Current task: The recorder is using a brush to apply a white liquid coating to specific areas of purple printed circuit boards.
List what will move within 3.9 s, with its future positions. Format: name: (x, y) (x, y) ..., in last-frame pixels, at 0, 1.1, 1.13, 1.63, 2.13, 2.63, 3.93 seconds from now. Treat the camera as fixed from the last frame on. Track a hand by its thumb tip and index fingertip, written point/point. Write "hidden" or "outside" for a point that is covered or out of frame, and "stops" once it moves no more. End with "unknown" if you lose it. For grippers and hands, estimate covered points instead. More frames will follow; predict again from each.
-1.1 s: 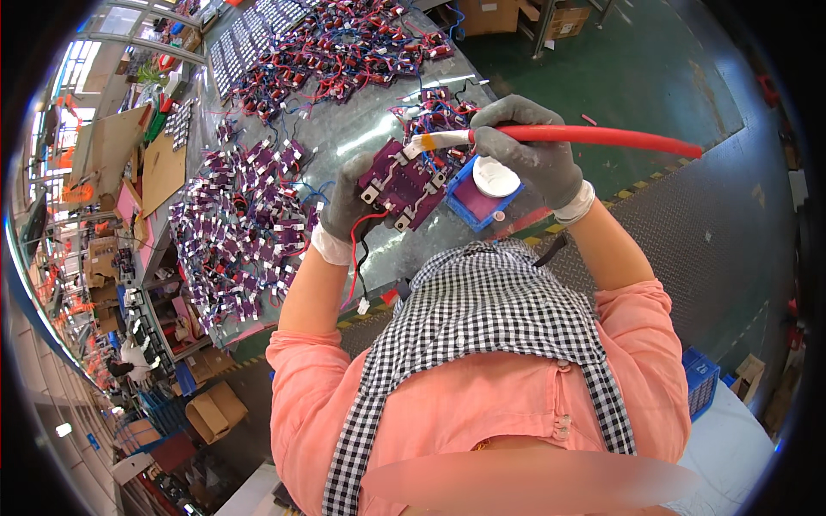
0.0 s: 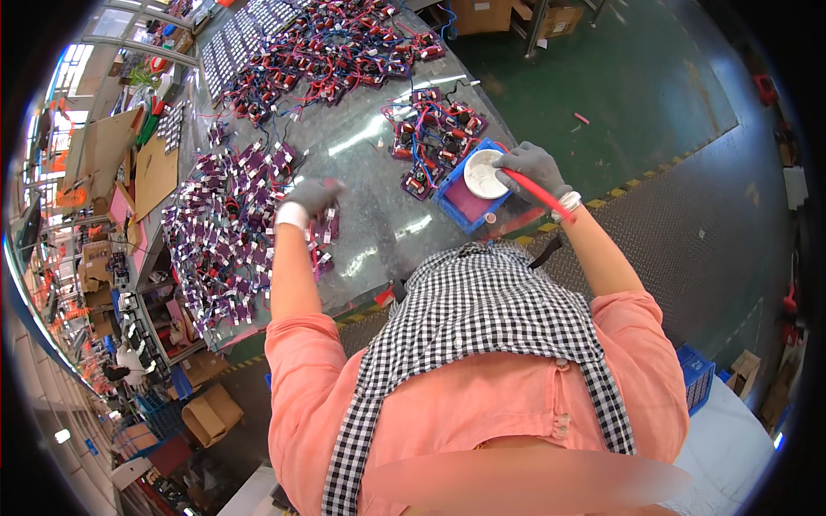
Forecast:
red-handled brush: (532, 190) (500, 207) (501, 206) (516, 173) (575, 192) (556, 199) (562, 152)
purple circuit board with wires: hidden (295, 175) (293, 175) (261, 132) (274, 177) stops
purple circuit board with wires: (421, 182) (421, 182) (421, 182) (421, 182) (421, 182) (404, 207) (374, 188)
left hand: (341, 186)/(329, 195) (323, 207)/(300, 143) (322, 206)/(300, 144) (273, 147)/(269, 138) (379, 178)/(390, 163) (406, 213)/(410, 189) (340, 163)/(358, 159)
right hand: (503, 173)/(505, 166) (423, 201)/(423, 188) (426, 199)/(427, 187) (445, 165)/(445, 151) (528, 169)/(526, 161) (524, 162)/(522, 151) (468, 160)/(464, 154)

